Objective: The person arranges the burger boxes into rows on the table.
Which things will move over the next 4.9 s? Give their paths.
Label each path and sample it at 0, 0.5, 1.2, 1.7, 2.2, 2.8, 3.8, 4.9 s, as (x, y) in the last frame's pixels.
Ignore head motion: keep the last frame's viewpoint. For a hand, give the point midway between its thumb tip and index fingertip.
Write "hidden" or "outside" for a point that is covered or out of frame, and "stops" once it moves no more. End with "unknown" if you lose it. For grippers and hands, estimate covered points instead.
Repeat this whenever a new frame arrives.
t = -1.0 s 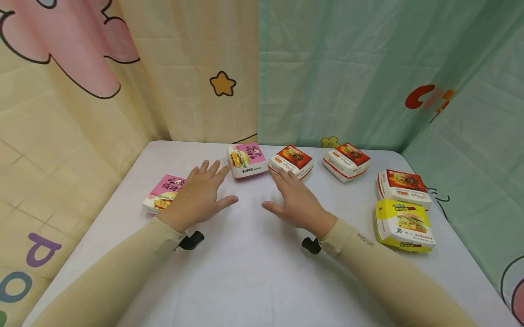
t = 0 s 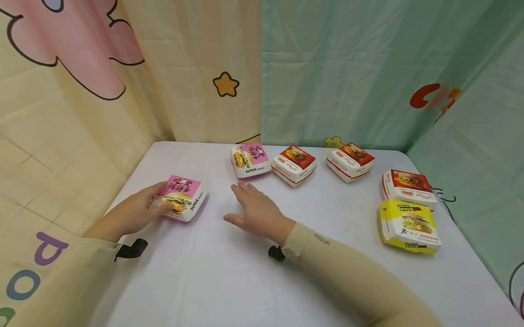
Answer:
pink burger box: (180, 198) (191, 199) (205, 201) (214, 203) (215, 203) (217, 203) (223, 205) (229, 205)
left hand: (167, 194) (176, 199) (191, 203) (201, 203) unknown
right hand: (226, 202) (214, 204) (216, 205) (224, 204) (225, 204) (227, 205) (233, 207) (240, 206)

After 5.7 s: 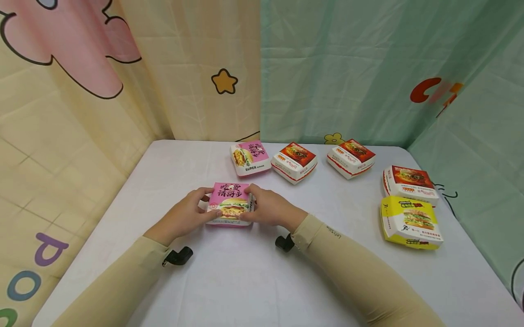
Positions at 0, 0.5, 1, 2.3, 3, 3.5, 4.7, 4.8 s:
left hand: (216, 202) (216, 203) (212, 198) (232, 150) (234, 155) stops
right hand: (240, 205) (240, 205) (240, 201) (250, 161) (249, 165) (252, 166) (248, 171) (248, 171)

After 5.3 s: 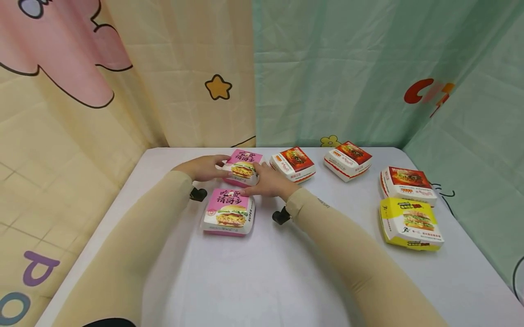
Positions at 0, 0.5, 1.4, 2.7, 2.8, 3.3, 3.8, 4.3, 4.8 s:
left hand: (230, 167) (228, 169) (224, 172) (219, 172) stops

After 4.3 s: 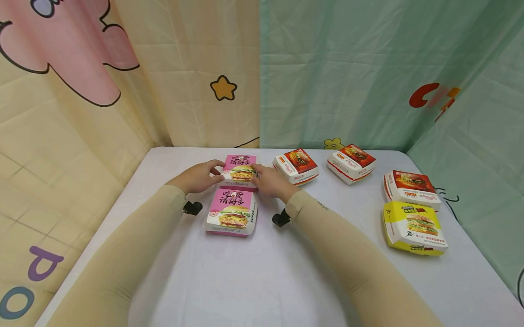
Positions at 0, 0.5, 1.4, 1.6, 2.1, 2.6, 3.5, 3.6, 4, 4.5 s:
left hand: (222, 172) (222, 172) (224, 165) (227, 164) (236, 159) (249, 158) (277, 161) (279, 163) (283, 163) (287, 165)
right hand: (249, 171) (249, 171) (252, 169) (253, 169) (260, 164) (275, 161) (297, 162) (298, 162) (303, 164) (303, 165)

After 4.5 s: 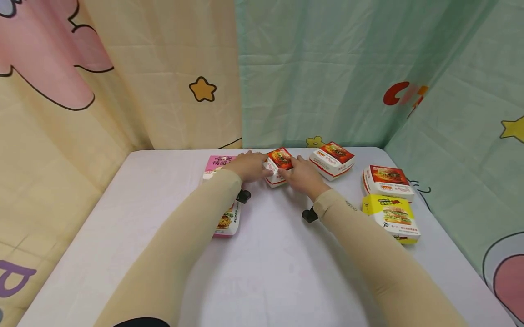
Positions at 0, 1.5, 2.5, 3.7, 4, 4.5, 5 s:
left hand: (269, 164) (268, 169) (263, 169) (265, 172) (265, 171) (262, 171) (260, 171)

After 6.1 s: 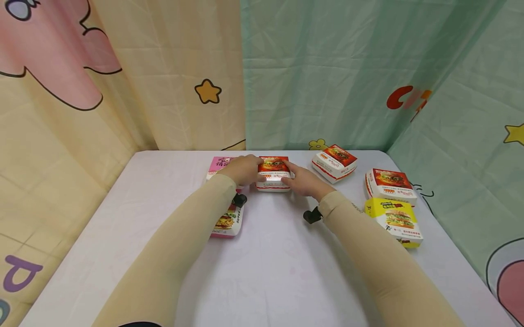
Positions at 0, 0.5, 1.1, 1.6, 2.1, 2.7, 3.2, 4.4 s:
left hand: (263, 171) (263, 171) (262, 172) (268, 165) (302, 173) (355, 211) (373, 223) (372, 225)

